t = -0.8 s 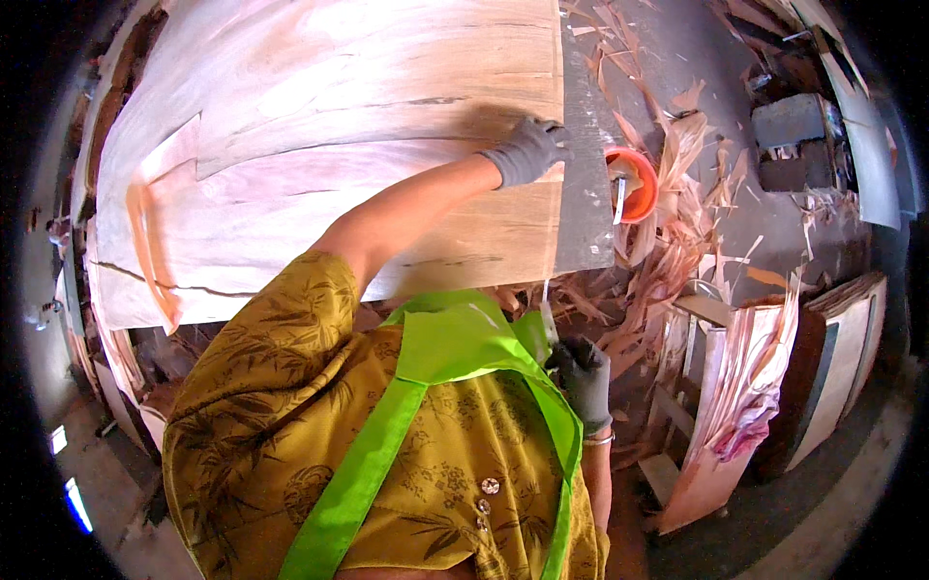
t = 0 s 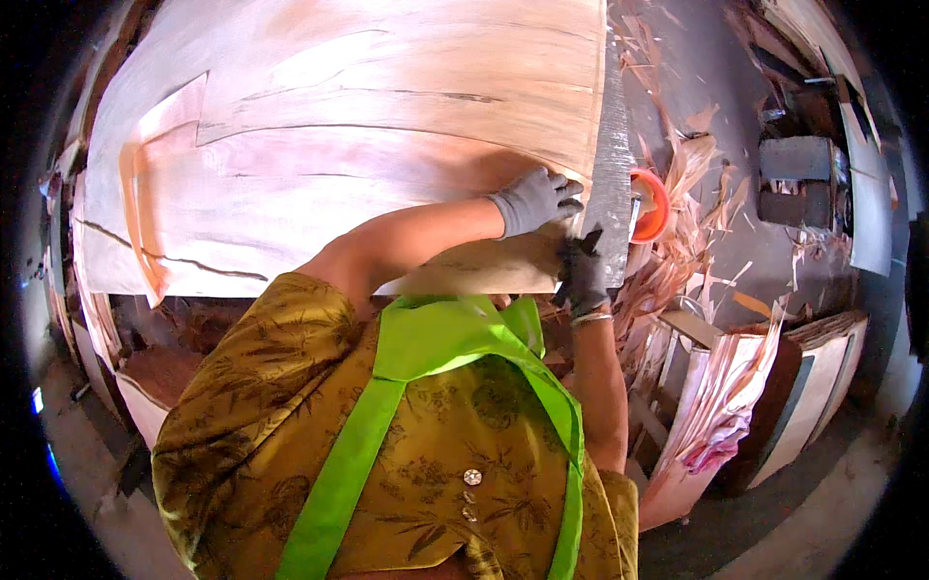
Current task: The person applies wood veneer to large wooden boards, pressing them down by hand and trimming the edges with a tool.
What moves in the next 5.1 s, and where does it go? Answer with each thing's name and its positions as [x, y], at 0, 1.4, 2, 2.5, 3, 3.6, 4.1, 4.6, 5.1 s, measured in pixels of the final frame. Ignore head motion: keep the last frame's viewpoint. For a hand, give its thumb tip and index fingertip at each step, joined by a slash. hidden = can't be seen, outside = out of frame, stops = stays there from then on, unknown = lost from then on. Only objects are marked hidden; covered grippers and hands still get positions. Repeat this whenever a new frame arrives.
black utility knife: [569, 261] [470, 148] [502, 191] [511, 256] [595, 112] [662, 261] [424, 223] [223, 212] [237, 145]
long white tape strip: [575, 228] [473, 219] [477, 279] [483, 241] [567, 184] hidden hidden [216, 222] [226, 186]
left hand: [557, 208]/[577, 205] [420, 149]/[430, 132] [421, 149]/[436, 133] [465, 212]/[483, 194] [542, 91]/[565, 73] [524, 96]/[543, 72] [281, 226]/[283, 214] [212, 165]/[216, 147] [206, 163]/[210, 149]
right hand: [567, 239]/[565, 235] [450, 155]/[448, 162] [480, 196]/[477, 202] [495, 257]/[492, 266] [573, 99]/[585, 92] [650, 255]/[655, 238] [510, 361]/[528, 344] [217, 220]/[219, 228] [230, 149]/[232, 159]

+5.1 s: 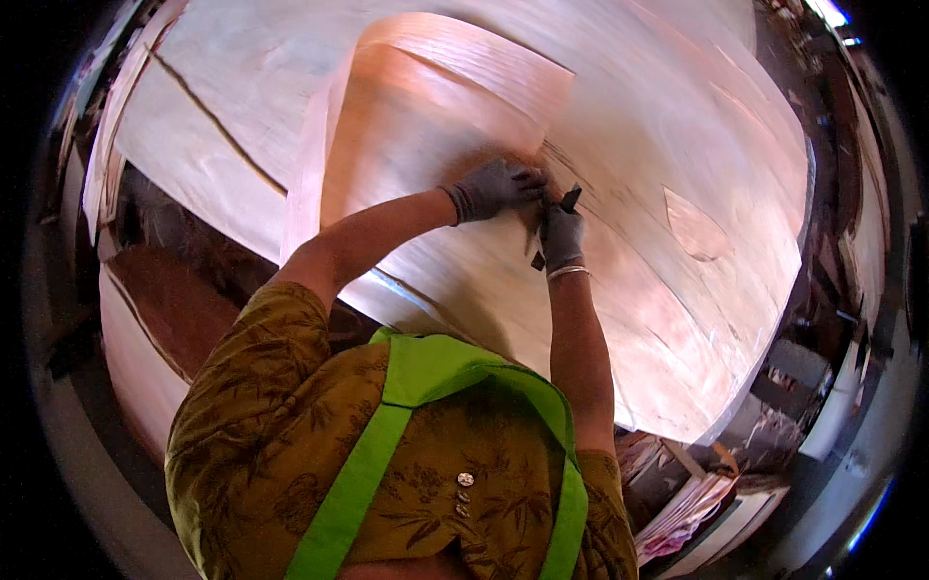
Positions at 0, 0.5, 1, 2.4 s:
black utility knife: [565, 206] [633, 272] [615, 305] [698, 296]
long white tape strip: [531, 244] [553, 323] [552, 329] [632, 334]
left hand: [527, 197]/[540, 184] [547, 207]/[570, 198] [617, 266]/[630, 263] [684, 267]/[693, 266]
right hand: [550, 199]/[542, 209] [620, 262]/[611, 264] [602, 294]/[597, 300] [694, 285]/[681, 291]

